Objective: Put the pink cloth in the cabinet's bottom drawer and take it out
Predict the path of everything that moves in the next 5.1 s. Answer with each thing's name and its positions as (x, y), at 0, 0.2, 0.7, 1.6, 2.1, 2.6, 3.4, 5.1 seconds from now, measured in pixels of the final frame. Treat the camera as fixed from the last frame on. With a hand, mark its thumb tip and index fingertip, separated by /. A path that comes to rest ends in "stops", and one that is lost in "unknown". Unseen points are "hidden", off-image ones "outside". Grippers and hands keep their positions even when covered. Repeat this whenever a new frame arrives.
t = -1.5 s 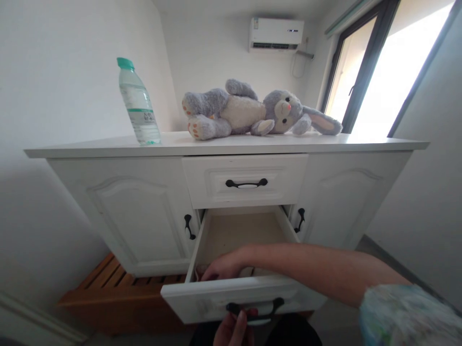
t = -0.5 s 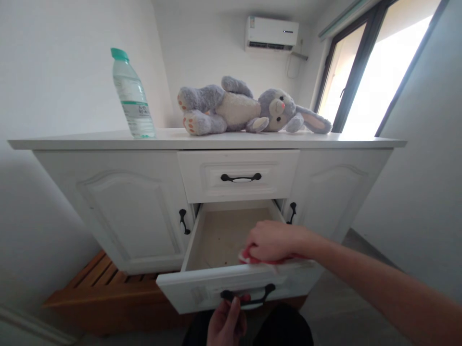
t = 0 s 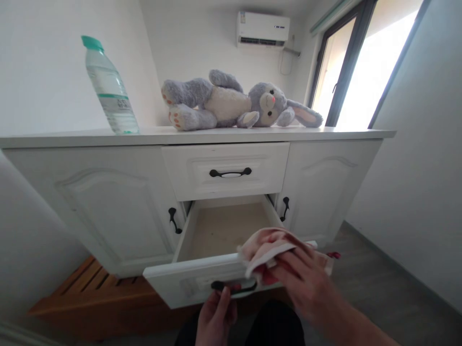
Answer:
pink cloth: (271, 250) (321, 250) (219, 215) (212, 225) (210, 228) (227, 205) (211, 223) (250, 271)
white drawer with black handle: (231, 277) (232, 255) (232, 236) (231, 213) stops
left hand: (230, 286)/(230, 287) (228, 260)/(231, 261) unknown
right hand: (280, 274)/(265, 262) (331, 266)/(321, 252) (221, 232)/(214, 228) unknown

